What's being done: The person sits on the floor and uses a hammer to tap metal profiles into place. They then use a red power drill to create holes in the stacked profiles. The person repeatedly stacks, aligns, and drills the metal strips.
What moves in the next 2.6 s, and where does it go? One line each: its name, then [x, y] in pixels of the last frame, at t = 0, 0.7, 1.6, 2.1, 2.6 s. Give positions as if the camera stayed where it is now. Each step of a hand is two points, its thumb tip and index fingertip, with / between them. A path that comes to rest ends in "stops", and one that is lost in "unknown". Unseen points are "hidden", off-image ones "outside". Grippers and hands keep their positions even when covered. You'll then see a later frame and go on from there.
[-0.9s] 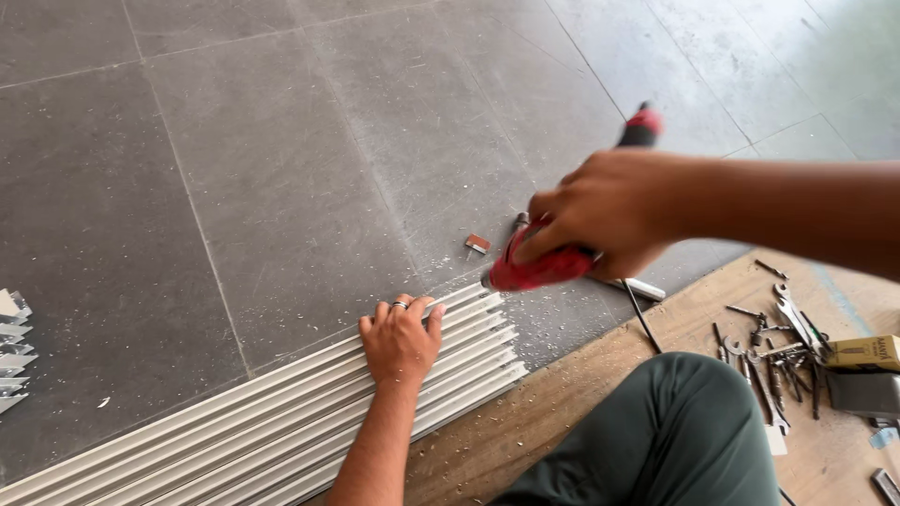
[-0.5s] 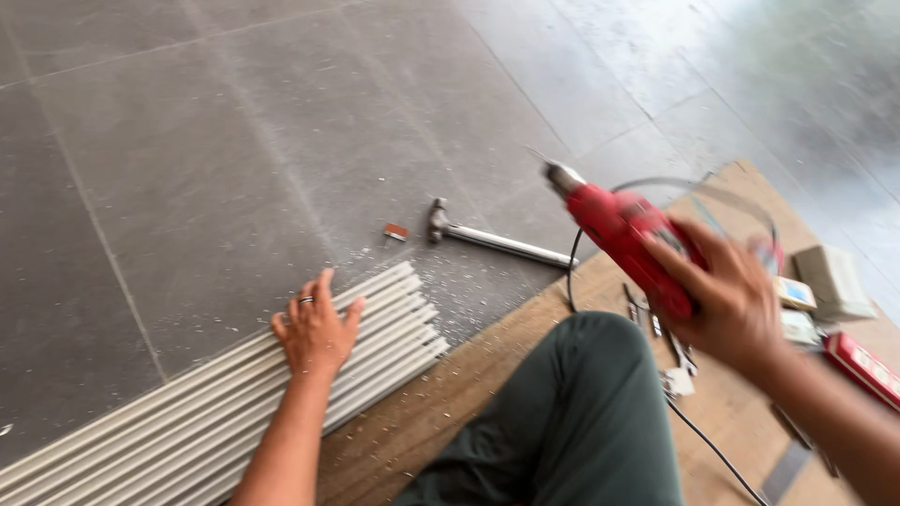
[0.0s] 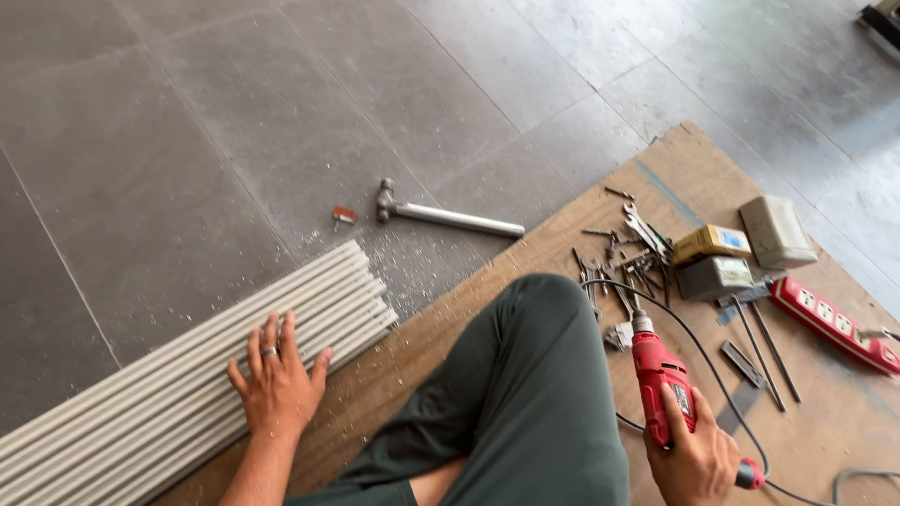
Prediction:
red power drill: [664, 387] [643, 425] stops
small bundle of white metal profiles: [211, 419] [211, 419] [83, 491] outside outside
stack of long white metal profiles: [180, 370] [180, 370] [61, 419] [50, 428] [50, 428]
left hand: [326, 352]/[287, 316] [327, 379]/[289, 321] [311, 370]/[271, 317] [311, 380]/[270, 341] [300, 372]/[285, 354]
right hand: [655, 425]/[670, 386] [644, 369]/[666, 336] [372, 321]/[357, 292] [372, 333]/[359, 289] [362, 316]/[366, 299]

